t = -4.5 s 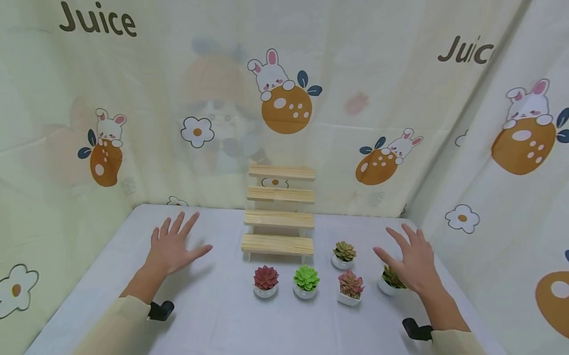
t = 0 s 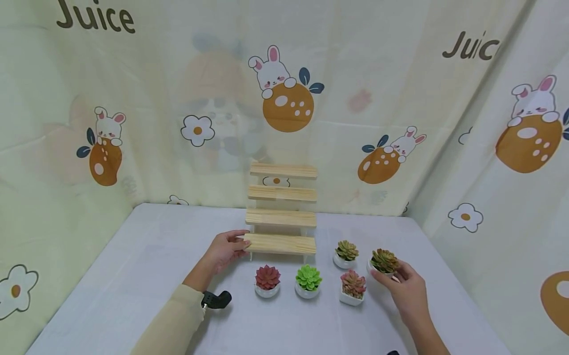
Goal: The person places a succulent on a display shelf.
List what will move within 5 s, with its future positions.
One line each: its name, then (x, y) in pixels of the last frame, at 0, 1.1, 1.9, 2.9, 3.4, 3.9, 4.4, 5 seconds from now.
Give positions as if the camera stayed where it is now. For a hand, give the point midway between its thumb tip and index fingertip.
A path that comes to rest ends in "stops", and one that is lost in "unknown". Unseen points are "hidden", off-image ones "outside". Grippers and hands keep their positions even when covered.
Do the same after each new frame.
dark green and orange succulent in round white pot: (383, 265) (354, 240) (328, 228) (302, 206) (293, 191) (283, 179) (275, 168) (269, 158)
right hand: (385, 260) (358, 236) (332, 226) (308, 206) (298, 192) (289, 181) (282, 170) (277, 160)

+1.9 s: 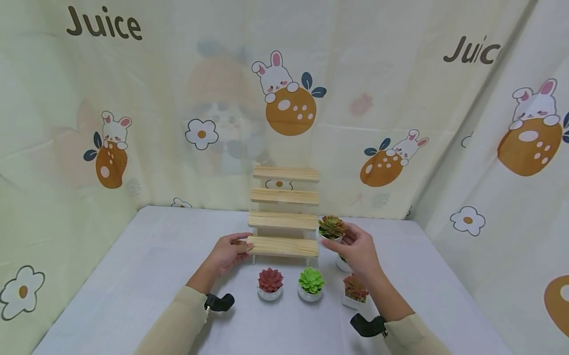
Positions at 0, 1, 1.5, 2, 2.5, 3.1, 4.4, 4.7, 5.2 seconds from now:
dark green and orange succulent in round white pot: (331, 231) (305, 209) (295, 193) (286, 182) (278, 171) (272, 161) stops
right hand: (335, 228) (311, 209) (300, 194) (292, 184) (285, 173) (280, 163) (282, 165) (290, 170) (309, 186)

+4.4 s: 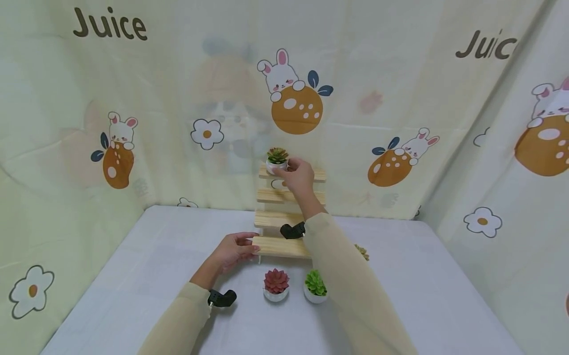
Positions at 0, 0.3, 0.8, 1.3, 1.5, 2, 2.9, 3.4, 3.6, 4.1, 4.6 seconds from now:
right hand: (288, 165) (296, 170) (315, 186) (332, 211) (342, 221) (363, 243) (372, 282) (369, 287) stops

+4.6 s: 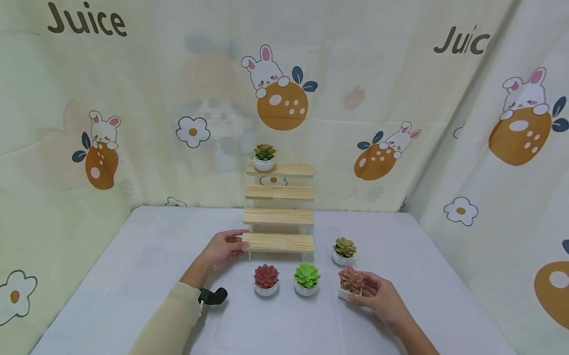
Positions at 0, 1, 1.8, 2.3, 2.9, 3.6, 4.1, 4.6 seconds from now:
pink succulent in square white pot: (350, 283) (349, 283) (349, 282) (348, 281) (341, 269) (330, 246) (323, 233) (316, 220)
right hand: (356, 280) (356, 281) (356, 280) (355, 279) (349, 266) (339, 246) (333, 234) (325, 219)

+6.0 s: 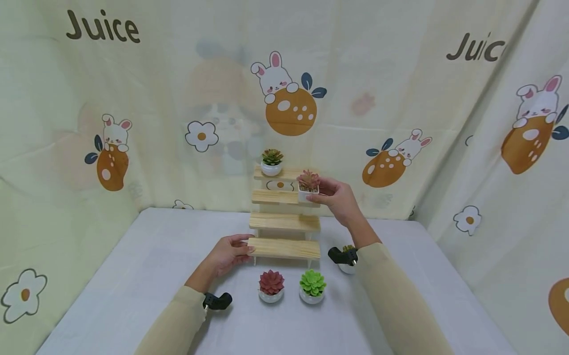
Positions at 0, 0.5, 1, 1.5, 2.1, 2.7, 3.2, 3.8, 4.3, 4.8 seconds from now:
pink succulent in square white pot: (309, 185) (308, 172) (305, 166) stops
right hand: (318, 186) (317, 174) (316, 169) (315, 164) (315, 164) (321, 167) (333, 180) (344, 203) (355, 230) (359, 246)

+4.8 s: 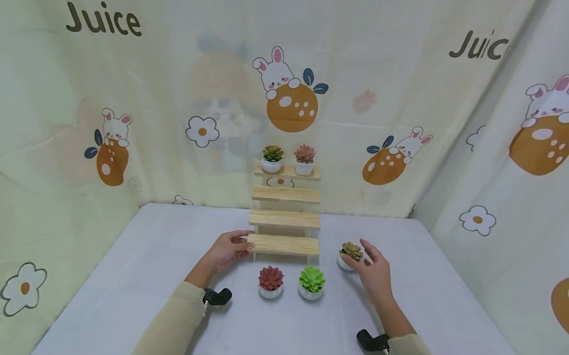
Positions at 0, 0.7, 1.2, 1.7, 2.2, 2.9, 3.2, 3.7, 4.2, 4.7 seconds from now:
pale olive succulent in round white pot: (350, 256) (350, 257) (349, 257) (350, 256) (350, 256) (350, 256) (349, 256) (343, 251) (334, 242) (322, 230)
right hand: (358, 244) (356, 253) (354, 252) (354, 253) (355, 253) (355, 253) (355, 253) (347, 247) (337, 238) (326, 227)

